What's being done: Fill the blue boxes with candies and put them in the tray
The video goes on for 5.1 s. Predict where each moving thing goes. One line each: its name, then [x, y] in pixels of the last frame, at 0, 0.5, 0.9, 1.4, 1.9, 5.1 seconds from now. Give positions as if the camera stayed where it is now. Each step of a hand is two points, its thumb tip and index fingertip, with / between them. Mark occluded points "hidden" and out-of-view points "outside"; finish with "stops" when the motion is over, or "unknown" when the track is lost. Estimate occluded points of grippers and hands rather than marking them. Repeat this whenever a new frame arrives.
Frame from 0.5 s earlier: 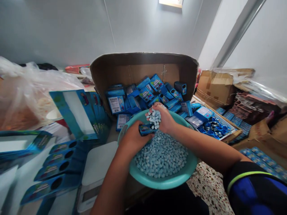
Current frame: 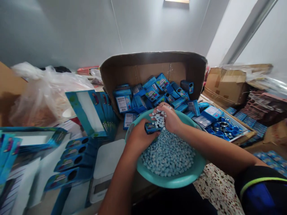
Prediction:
blue candy box: [152, 128] [154, 127] [153, 126] [148, 124] [143, 125] [147, 132]
left hand: [158, 133]/[152, 126] [159, 133]/[157, 122] [157, 130]/[154, 121] [155, 127]/[150, 120] [149, 127]/[147, 120] [158, 138]/[153, 131]
right hand: [157, 107]/[160, 108] [153, 106]/[159, 111] [155, 106]/[157, 111] [149, 108]/[146, 117] [143, 125]/[139, 118] [148, 117]/[150, 118]

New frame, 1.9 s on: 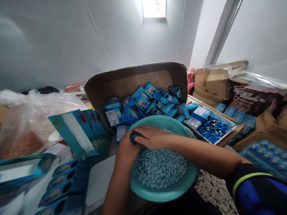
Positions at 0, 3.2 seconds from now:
blue candy box: [135, 138] [140, 144]
left hand: [141, 139]/[138, 132] [151, 149]/[146, 142]
right hand: [134, 139]/[130, 132] [135, 131]/[140, 131]

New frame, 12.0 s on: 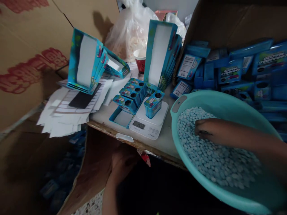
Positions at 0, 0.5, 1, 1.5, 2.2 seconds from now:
blue candy box: [153, 104] [153, 104] [155, 107] [126, 110] [118, 109]
left hand: [135, 163]/[136, 159] outside/[153, 210] [161, 107]/[154, 99] [127, 120]/[127, 114] [131, 114]/[102, 105]
right hand: [199, 134]/[198, 139] [204, 134]/[205, 142] [198, 129]/[185, 132] [194, 135]/[186, 132] [205, 93]/[199, 87]

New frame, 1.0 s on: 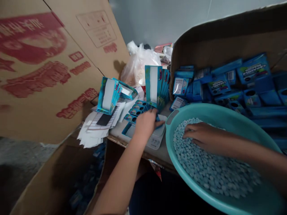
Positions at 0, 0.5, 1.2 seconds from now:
blue candy box: [156, 121] [135, 125] [129, 124]
left hand: [161, 121]/[155, 115] [136, 132]/[136, 128] [139, 128]/[119, 122]
right hand: [194, 138]/[183, 142] [189, 144]/[183, 142] [192, 107]/[188, 103]

